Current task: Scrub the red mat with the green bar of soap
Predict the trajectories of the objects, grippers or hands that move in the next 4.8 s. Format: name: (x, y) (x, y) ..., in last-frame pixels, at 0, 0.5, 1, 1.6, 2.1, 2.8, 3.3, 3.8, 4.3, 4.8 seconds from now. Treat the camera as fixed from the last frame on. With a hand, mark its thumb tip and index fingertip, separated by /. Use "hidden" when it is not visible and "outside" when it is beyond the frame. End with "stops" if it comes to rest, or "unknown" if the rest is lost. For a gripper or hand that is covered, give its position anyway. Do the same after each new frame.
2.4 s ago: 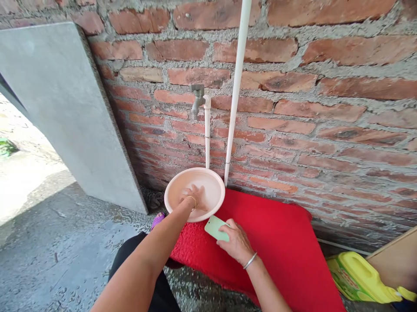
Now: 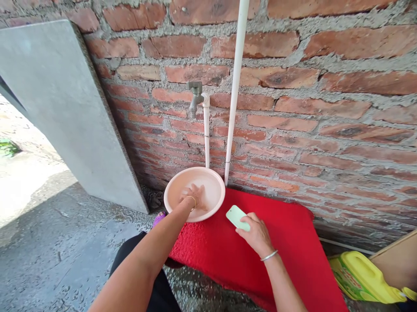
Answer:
light green soap-shaped scrub brush: (238, 218) (262, 214) (294, 227) (242, 209) (299, 224) (240, 206) (297, 219) (237, 206) (279, 206) (255, 202)
right hand: (240, 228)/(240, 222) (260, 219)/(264, 218) (287, 226)/(294, 229) (242, 218)/(244, 214) (292, 222)/(299, 228) (240, 214)/(242, 211) (289, 217)/(295, 223) (237, 214)/(240, 211) (274, 208)/(280, 210) (252, 207)/(257, 206)

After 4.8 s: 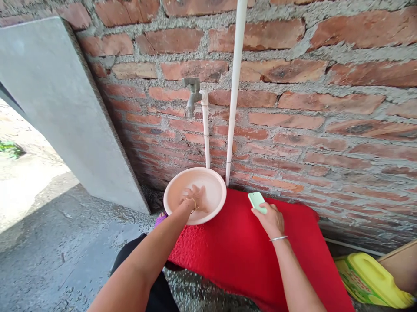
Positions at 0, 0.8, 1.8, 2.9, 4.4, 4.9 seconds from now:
light green soap-shaped scrub brush: (257, 203) (309, 216) (302, 246) (293, 247) (272, 241) (234, 243)
right hand: (255, 208)/(259, 207) (302, 214)/(309, 219) (298, 251)/(302, 251) (288, 252)/(292, 250) (266, 250)/(270, 246) (235, 256)/(236, 250)

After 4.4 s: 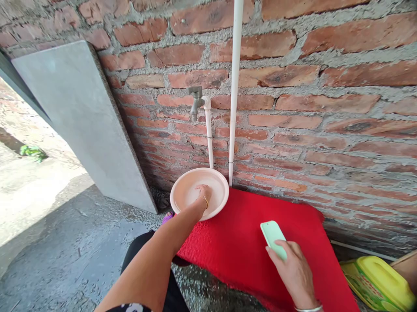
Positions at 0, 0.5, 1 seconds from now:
light green soap-shaped scrub brush: (274, 239) (237, 240) (268, 238)
left hand: (211, 201)/(210, 190) (209, 201)/(209, 191) (210, 192)/(211, 188)
right hand: (269, 247)/(273, 243) (238, 252)/(239, 247) (264, 246)/(269, 241)

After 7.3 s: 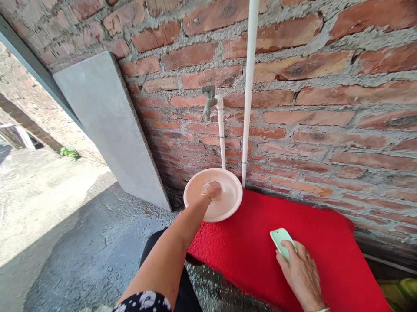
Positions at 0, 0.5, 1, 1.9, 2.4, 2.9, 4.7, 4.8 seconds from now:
light green soap-shaped scrub brush: (283, 244) (242, 234) (301, 240) (304, 249) (294, 255) (276, 264) (376, 284) (338, 262)
right hand: (281, 251)/(281, 245) (243, 243)/(242, 238) (293, 242)/(299, 239) (295, 254)/(301, 247) (285, 262)/(291, 253) (269, 273)/(272, 261) (361, 279)/(367, 278) (332, 266)/(336, 258)

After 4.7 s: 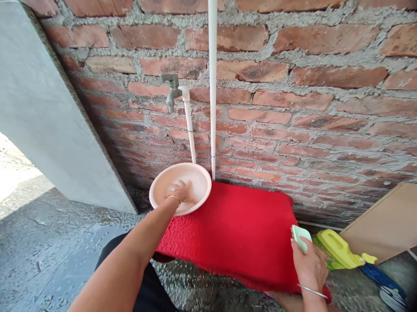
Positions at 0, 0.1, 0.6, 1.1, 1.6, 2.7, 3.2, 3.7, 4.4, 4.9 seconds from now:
light green soap-shaped scrub brush: (302, 238) (281, 229) (218, 212) (290, 221) (212, 207) (212, 205) (278, 205) (219, 186) (290, 200) (216, 194)
right hand: (293, 238)/(298, 236) (277, 233)/(280, 227) (221, 223)/(217, 213) (283, 222)/(290, 220) (212, 215)/(212, 209) (213, 215)/(212, 207) (271, 205)/(279, 206) (217, 193)/(218, 188) (284, 199)/(291, 200) (213, 203)/(215, 197)

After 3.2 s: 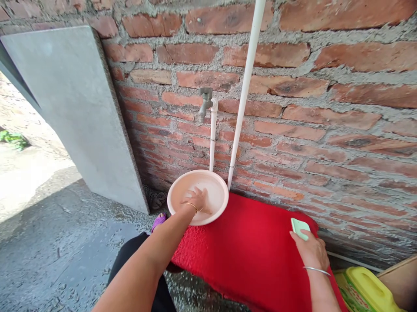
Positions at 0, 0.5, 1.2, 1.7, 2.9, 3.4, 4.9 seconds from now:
light green soap-shaped scrub brush: (300, 229) (234, 198) (315, 224) (231, 206) (228, 214) (229, 210) (301, 240)
right hand: (292, 227)/(301, 229) (231, 205)/(233, 200) (308, 222)/(316, 225) (227, 215)/(230, 209) (225, 224)/(227, 217) (223, 217)/(228, 213) (296, 240)/(301, 240)

